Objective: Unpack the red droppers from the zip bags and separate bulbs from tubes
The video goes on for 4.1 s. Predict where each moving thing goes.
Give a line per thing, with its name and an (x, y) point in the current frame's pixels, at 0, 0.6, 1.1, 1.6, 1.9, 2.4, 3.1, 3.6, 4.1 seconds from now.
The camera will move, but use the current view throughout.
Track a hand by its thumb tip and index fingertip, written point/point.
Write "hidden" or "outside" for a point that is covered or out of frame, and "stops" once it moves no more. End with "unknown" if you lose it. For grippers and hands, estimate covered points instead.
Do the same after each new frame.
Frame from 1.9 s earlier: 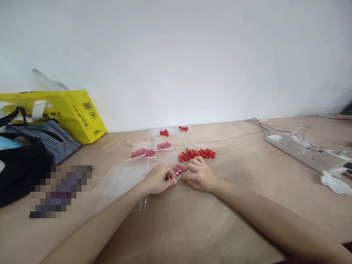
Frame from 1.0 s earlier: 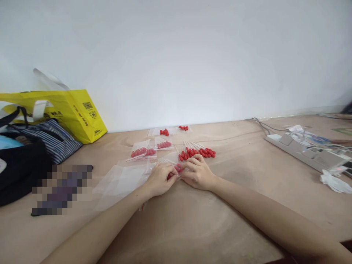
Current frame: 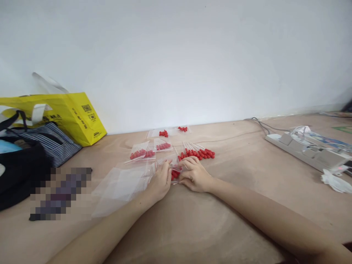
clear zip bag: (173, 170) (169, 168) (177, 176) (179, 171) (180, 173) stops
bunch of red-bulb droppers: hidden hidden (180, 170) (180, 170) (182, 173) (184, 173) (195, 171) (196, 174) (198, 173)
left hand: (171, 171)/(174, 165) (147, 185)/(152, 169) (172, 182)/(174, 165) (171, 178)/(174, 168) (170, 178)/(174, 173) stops
right hand: (178, 182)/(180, 182) (180, 171)/(179, 171) (193, 171)/(185, 176) (188, 175)/(186, 164) (187, 178)/(188, 169) (185, 179)/(186, 173) (196, 180)/(195, 170) (200, 181)/(195, 170) (198, 181)/(194, 175)

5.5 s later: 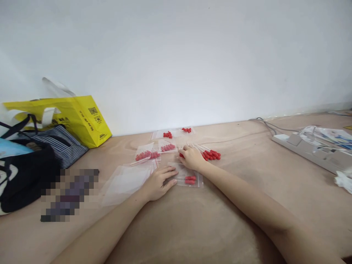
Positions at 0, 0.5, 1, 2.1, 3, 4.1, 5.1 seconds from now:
clear zip bag: (186, 177) (187, 177) (187, 178) (186, 175) (189, 174) (189, 176) (216, 148)
small bunch of red-bulb droppers: (188, 180) (188, 180) (188, 180) (197, 175) (196, 153) (189, 155) (189, 155)
left hand: (176, 181)/(180, 173) (176, 182)/(180, 176) (176, 183)/(181, 176) (176, 182)/(180, 175) (176, 181)/(180, 175) (176, 181)/(181, 175) (140, 160)/(139, 161)
right hand: (179, 157)/(180, 154) (203, 175)/(202, 176) (195, 192)/(192, 185) (200, 180)/(197, 175) (199, 148)/(193, 144) (197, 172)/(205, 174) (221, 148)/(223, 143)

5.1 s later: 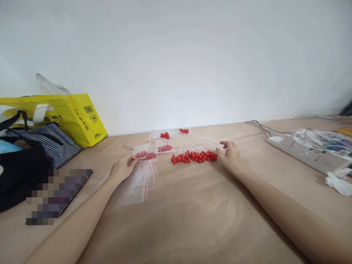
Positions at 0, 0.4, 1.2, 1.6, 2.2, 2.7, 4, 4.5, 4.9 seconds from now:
clear zip bag: (140, 153) (131, 141) (170, 177) (175, 178) (176, 179) (182, 174) stops
left hand: (136, 160)/(135, 161) (126, 141)/(125, 141) (175, 187)/(179, 187) (159, 180)/(161, 170) (173, 182)/(177, 169) (191, 186)/(189, 164) (187, 169)/(188, 173) (185, 171)/(188, 175) (182, 181)/(185, 165)
right hand: (218, 149)/(220, 144) (203, 163)/(200, 160) (189, 189)/(192, 185) (198, 170)/(200, 175) (193, 174)/(194, 177) (193, 171)/(194, 175) (193, 172)/(195, 178) (192, 173)/(192, 178) (193, 173)/(192, 170)

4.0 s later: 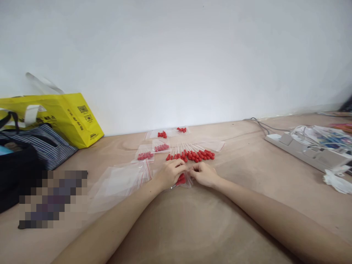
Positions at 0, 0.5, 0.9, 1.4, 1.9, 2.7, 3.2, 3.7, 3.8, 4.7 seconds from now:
bunch of red-bulb droppers: (176, 183) (176, 183) (176, 183) (176, 183) (176, 183) (176, 183) (180, 182) (194, 171) (195, 171) (205, 171)
left hand: (183, 169)/(185, 173) (182, 172)/(185, 175) (178, 182)/(181, 165) (174, 202)/(180, 179) (174, 203)/(178, 176) (172, 193)/(177, 171) (173, 193)/(177, 173) (171, 192)/(176, 176) stops
right hand: (190, 172)/(192, 178) (189, 173)/(189, 178) (190, 173)/(189, 170) (187, 181)/(184, 183) (186, 177)/(180, 174) (182, 193)/(181, 179) (184, 188)/(184, 179) (195, 171)/(195, 167) (197, 173)/(197, 168) (204, 177)/(199, 172)

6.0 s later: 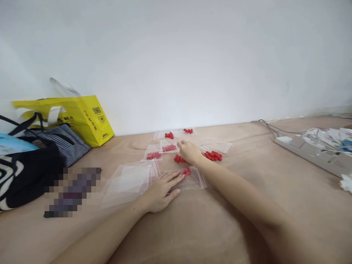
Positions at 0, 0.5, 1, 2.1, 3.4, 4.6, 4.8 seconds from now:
clear zip bag: (189, 178) (186, 180) (188, 178) (187, 179) (186, 178) (216, 138) (216, 145)
bunch of red-bulb droppers: (180, 152) (170, 157) stops
small bunch of red-bulb droppers: (185, 172) (185, 172) (185, 172) (188, 177) (186, 153) (185, 156) (185, 156)
left hand: (179, 191)/(186, 177) (180, 192)/(186, 177) (180, 191)/(182, 173) (180, 191)/(183, 175) (180, 192)/(184, 177) (161, 177)/(158, 167) (161, 174)/(159, 166)
right hand: (183, 148)/(179, 147) (168, 159)/(170, 155) (203, 171)/(202, 173) (193, 181)/(192, 173) (189, 149)/(182, 147) (223, 139)/(227, 144) (228, 144)/(234, 143)

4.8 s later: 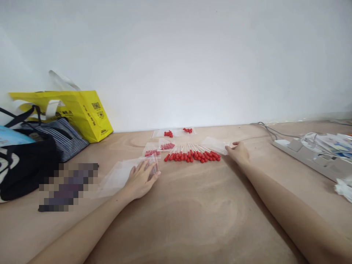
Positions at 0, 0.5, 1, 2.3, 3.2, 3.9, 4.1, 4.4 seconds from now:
zip bag of red droppers: (152, 153) (151, 152) (146, 143) (166, 171) (172, 174) (174, 177) stops
left hand: (158, 172)/(156, 164) (153, 150)/(146, 143) (143, 142)/(143, 139) (184, 180)/(182, 183) (183, 183)/(182, 186) (184, 180)/(182, 181) (181, 175)/(185, 177) (181, 178)/(186, 184)
right hand: (226, 145)/(232, 145) (216, 151)/(217, 147) (203, 164)/(200, 164) (190, 184)/(186, 174) (188, 175)/(188, 177) (187, 178)/(187, 179) (190, 175)/(188, 178) (193, 174)/(189, 179)

